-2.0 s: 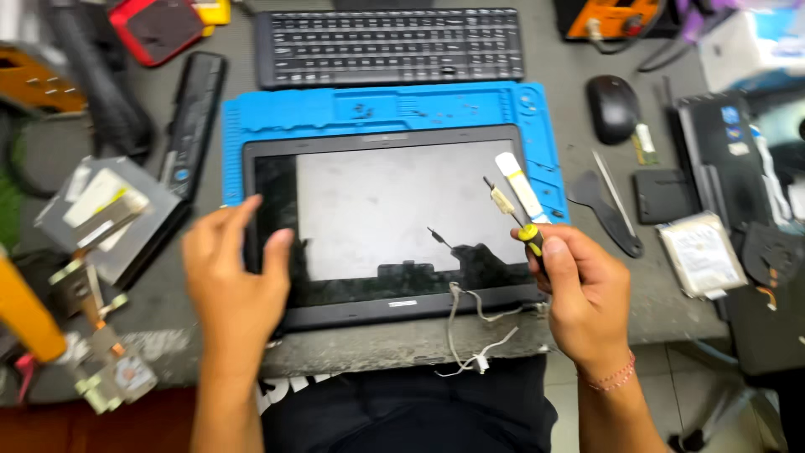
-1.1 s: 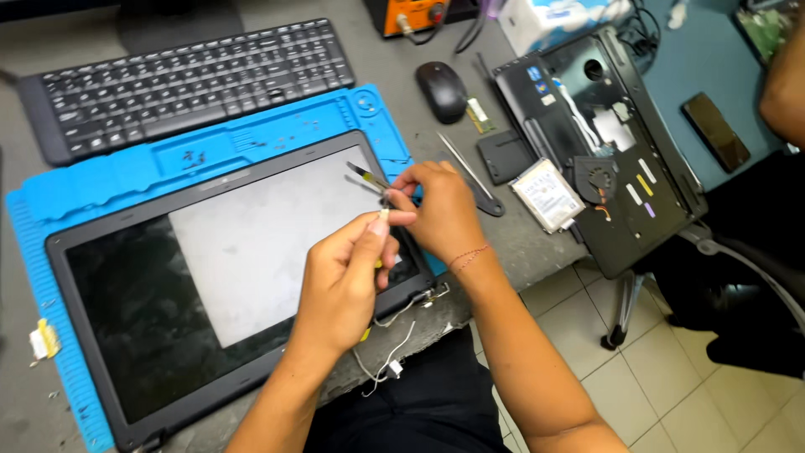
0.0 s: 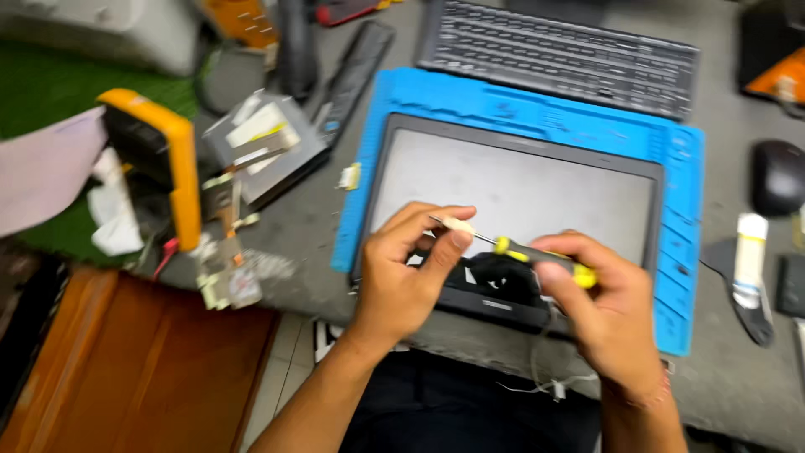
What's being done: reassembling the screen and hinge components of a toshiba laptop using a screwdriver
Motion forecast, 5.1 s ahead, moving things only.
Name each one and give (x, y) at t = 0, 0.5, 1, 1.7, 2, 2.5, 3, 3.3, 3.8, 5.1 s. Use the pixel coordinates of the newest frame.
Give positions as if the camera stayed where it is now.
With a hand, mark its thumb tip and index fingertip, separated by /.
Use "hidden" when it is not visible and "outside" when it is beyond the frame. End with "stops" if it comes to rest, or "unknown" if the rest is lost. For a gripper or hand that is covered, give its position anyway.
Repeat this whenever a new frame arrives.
yellow and black screwdriver: (518, 252) (395, 192) (353, 168) (389, 176) (391, 186) (381, 200) (388, 206) (391, 215) (399, 221) (358, 252)
left hand: (464, 232)/(472, 219) (306, 277)/(305, 264) (301, 232)/(296, 219) (289, 223)/(296, 211) (301, 229)/(296, 226) (293, 222)/(289, 232) (299, 226)/(285, 214) (299, 228)/(298, 225) (305, 243)/(294, 227) (284, 225)/(285, 228)
right hand: (542, 263)/(533, 257) (398, 189)/(407, 171) (350, 166)/(360, 153) (399, 166)/(399, 153) (402, 178)/(400, 164) (387, 197)/(395, 180) (396, 204)/(398, 186) (396, 219)/(403, 196) (416, 216)/(417, 197) (367, 261)/(365, 253)

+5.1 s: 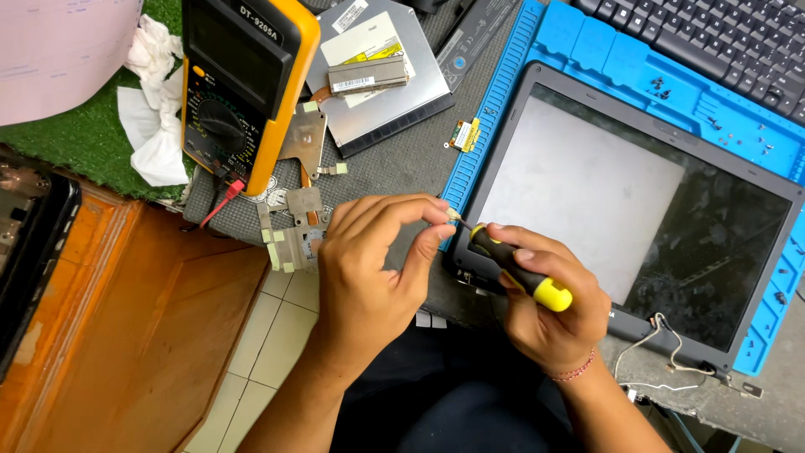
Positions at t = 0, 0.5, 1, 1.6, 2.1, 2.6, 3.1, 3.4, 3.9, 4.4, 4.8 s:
yellow and black screwdriver: (506, 255) (558, 247) (533, 248) (536, 238) (546, 240) (563, 240) (590, 243) (605, 243) (600, 243) (596, 242) (592, 242)
Toshiba laptop screen assembly: (626, 214) (626, 214) (626, 214) (626, 214) (626, 214) (626, 214) (626, 214) (605, 209) (642, 243) (609, 182) (611, 203)
left hand: (446, 219)/(443, 222) (418, 186)/(424, 158) (430, 247)/(437, 235) (426, 235)/(426, 240) (393, 242)/(389, 232) (405, 231)/(403, 232) (456, 272)/(439, 245) (469, 278)/(463, 271) (581, 344)/(586, 330) (501, 323)/(485, 284) (444, 290)/(427, 242)
right hand: (510, 267)/(526, 262) (566, 268)/(590, 252) (546, 263)/(561, 238) (553, 248)/(570, 227) (569, 249)/(585, 225) (583, 248)/(599, 226) (615, 252)/(629, 231) (636, 250)/(644, 231) unknown

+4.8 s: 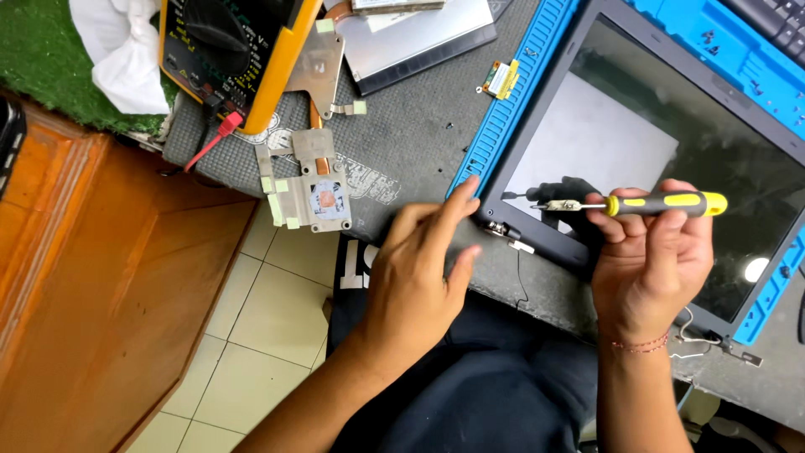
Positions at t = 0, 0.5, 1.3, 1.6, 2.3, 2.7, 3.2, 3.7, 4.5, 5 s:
yellow and black screwdriver: (635, 204) (679, 241) (713, 301) outside outside outside outside outside outside outside
Toshiba laptop screen assembly: (654, 164) (676, 180) stops
left hand: (476, 249)/(469, 193) (481, 225)/(477, 229) (601, 290)/(613, 309) (734, 313)/(718, 327) outside outside/(804, 356) outside/(804, 351) outside outside outside
right hand: (679, 213)/(669, 187) (726, 254)/(712, 222) (765, 321)/(749, 280) outside outside outside outside outside outside (773, 359)/outside

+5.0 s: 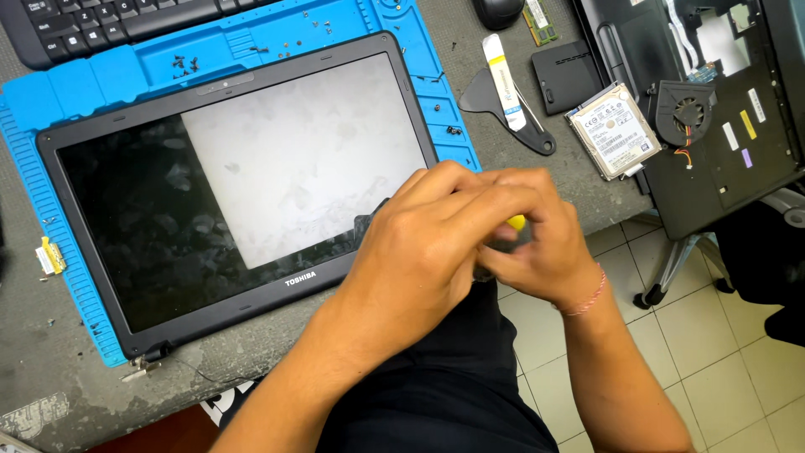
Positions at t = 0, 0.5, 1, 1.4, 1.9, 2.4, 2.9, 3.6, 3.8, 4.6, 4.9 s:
yellow and black screwdriver: (513, 223) (508, 229) (502, 222) (516, 230) (510, 227) (499, 228) (506, 230) (536, 198) (540, 201) (539, 187) (547, 181)
left hand: (490, 223)/(532, 213) (515, 233)/(545, 181) (505, 218)/(546, 184) (500, 228)/(560, 195) (496, 248)/(564, 182) (522, 243)/(548, 167) (488, 236)/(548, 169) (452, 218)/(467, 180) (436, 232)/(441, 220) (443, 211)/(444, 204) (445, 196)/(446, 185)
right hand: (480, 233)/(490, 204) (483, 229)/(501, 218) (476, 231)/(503, 220) (491, 222)/(518, 239) (479, 238)/(505, 229) (472, 233)/(509, 236) (482, 238)/(503, 233) (504, 207)/(526, 185) (521, 201)/(535, 186) (528, 192)/(540, 176) (546, 186)/(555, 171)

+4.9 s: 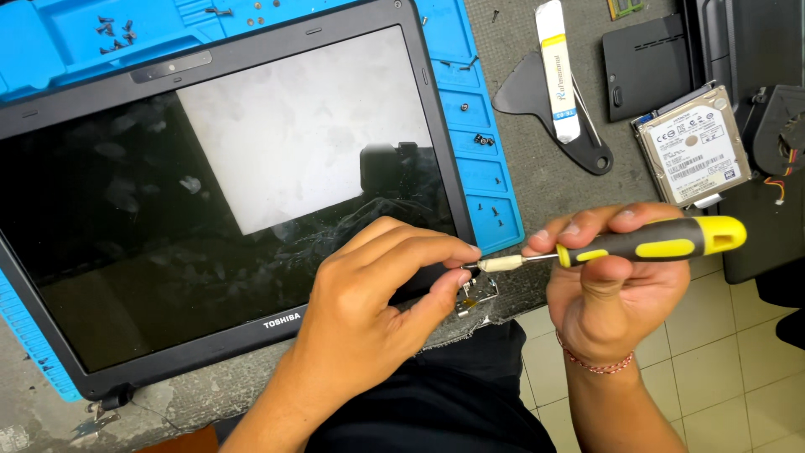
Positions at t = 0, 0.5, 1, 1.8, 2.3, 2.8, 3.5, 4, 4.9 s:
yellow and black screwdriver: (606, 249) (659, 250) (660, 276) (626, 314) (622, 290) (631, 284) (627, 301) (570, 338) (484, 451)
left hand: (466, 269)/(470, 256) (477, 278)/(492, 259) (473, 267)/(476, 264) (499, 340)/(496, 329) (459, 301)/(452, 293) (456, 292)/(452, 291) (461, 315)/(448, 298) (408, 374)/(404, 343) outside
right hand: (608, 267)/(618, 229) (693, 262)/(682, 231) (680, 287)/(683, 261) (621, 334)/(636, 290) (638, 308)/(645, 264) (651, 310)/(656, 260) (638, 331)/(654, 276) (605, 381)/(594, 311) outside/(517, 407)

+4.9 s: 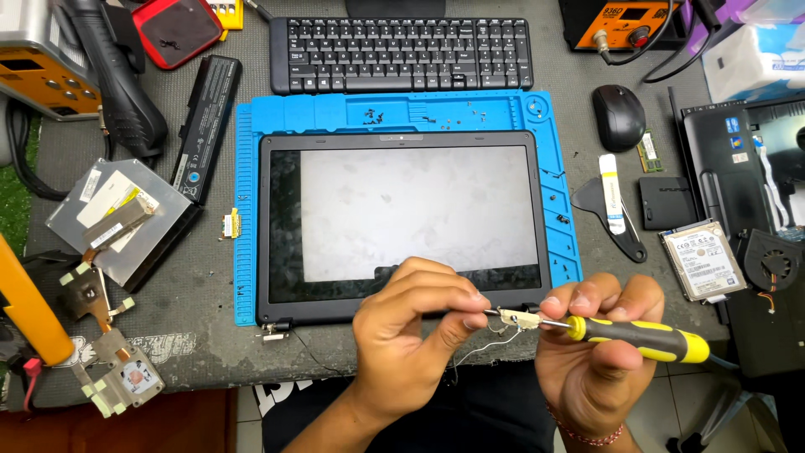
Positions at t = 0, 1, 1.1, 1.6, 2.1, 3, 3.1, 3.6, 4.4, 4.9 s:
yellow and black screwdriver: (601, 332) (331, 269) (288, 284) (259, 298) (258, 304) (239, 305) (239, 308) (246, 319) (177, 349) (196, 329)
left hand: (484, 315)/(481, 304) (211, 366)/(201, 356) (216, 349)/(207, 340) (223, 330)/(219, 334) (228, 332)/(221, 330) (222, 337)/(223, 328) (220, 338)/(222, 328) (105, 371)/(116, 339) (79, 361)/(94, 328) (135, 344)/(114, 330)
right hand: (623, 354)/(617, 320) (322, 283)/(325, 240) (275, 300)/(289, 267) (245, 313)/(256, 283) (240, 323)/(258, 289) (226, 324)/(238, 294) (228, 325)/(235, 298) (231, 345)/(241, 309) (220, 347)/(226, 311) (224, 343)/(237, 301)

